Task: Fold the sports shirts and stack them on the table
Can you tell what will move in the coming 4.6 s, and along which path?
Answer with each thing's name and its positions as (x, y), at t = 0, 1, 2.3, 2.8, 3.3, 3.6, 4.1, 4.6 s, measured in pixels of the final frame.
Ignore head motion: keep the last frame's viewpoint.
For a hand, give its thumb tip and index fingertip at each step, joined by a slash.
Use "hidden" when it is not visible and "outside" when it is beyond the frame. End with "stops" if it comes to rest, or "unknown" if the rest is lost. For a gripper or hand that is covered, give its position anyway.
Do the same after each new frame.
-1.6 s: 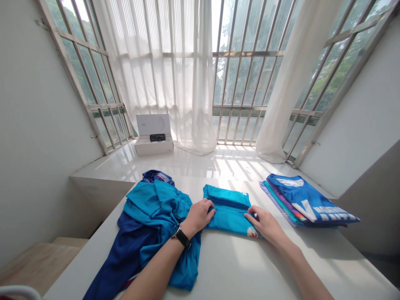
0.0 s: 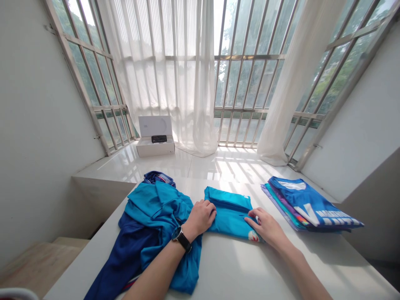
left hand: (215, 211)/(216, 213) (214, 210)/(215, 211) (213, 210)/(214, 211) (211, 210)/(215, 211) (228, 230)/(231, 228) (219, 221)/(226, 222) (227, 226)/(223, 212) (229, 247)/(224, 213)
right hand: (246, 217)/(248, 219) (246, 217)/(251, 220) (247, 214)/(246, 216) (248, 214)/(247, 217) (248, 214)/(246, 218) (247, 217)/(247, 222) (230, 230)/(235, 241) (244, 217)/(244, 221)

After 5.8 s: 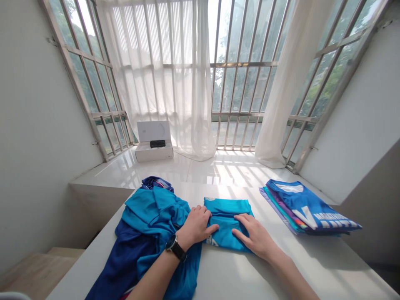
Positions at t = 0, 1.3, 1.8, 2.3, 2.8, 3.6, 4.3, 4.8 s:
left hand: (218, 227)/(211, 220) (214, 220)/(210, 220) (213, 220)/(209, 218) (212, 218)/(205, 223) (209, 216)/(205, 221) (211, 217)/(204, 223) (209, 215)/(205, 222) (208, 214)/(205, 220)
right hand: (234, 229)/(233, 220) (241, 224)/(245, 228) (241, 223)/(246, 226) stops

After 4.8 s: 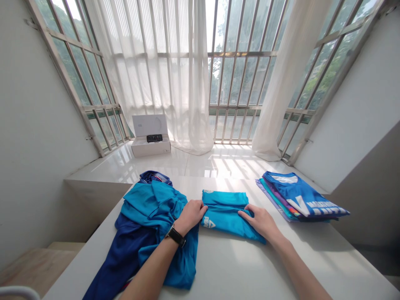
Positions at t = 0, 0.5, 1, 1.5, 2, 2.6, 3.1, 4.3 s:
left hand: (207, 206)/(203, 212) (207, 204)/(202, 210) (208, 207)/(201, 212) (206, 207)/(200, 213) (208, 207)/(201, 216) (205, 210)/(204, 210) (220, 218)/(218, 219) (215, 227)/(214, 217)
right hand: (240, 210)/(244, 213) (241, 210)/(245, 213) (243, 210)/(249, 214) (244, 211)/(250, 213) (244, 210)/(248, 214) (243, 212)/(248, 214) (231, 215)/(235, 221) (232, 214)/(232, 213)

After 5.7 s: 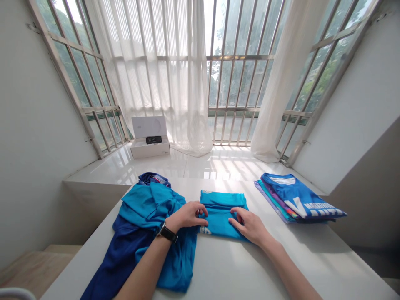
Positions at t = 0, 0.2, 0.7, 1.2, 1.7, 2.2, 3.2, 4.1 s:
left hand: (209, 225)/(207, 218) (209, 228)/(207, 218) (207, 233)/(207, 217) (206, 234)/(207, 217) (207, 232)/(207, 217) (207, 232)/(207, 217) (208, 213)/(208, 213) (214, 219)/(217, 212)
right hand: (231, 217)/(230, 214) (231, 218)/(230, 214) (230, 218)/(230, 214) (230, 218)/(231, 214) (230, 218)/(230, 215) (230, 218)/(230, 214) (230, 227)/(229, 214) (235, 214)/(232, 210)

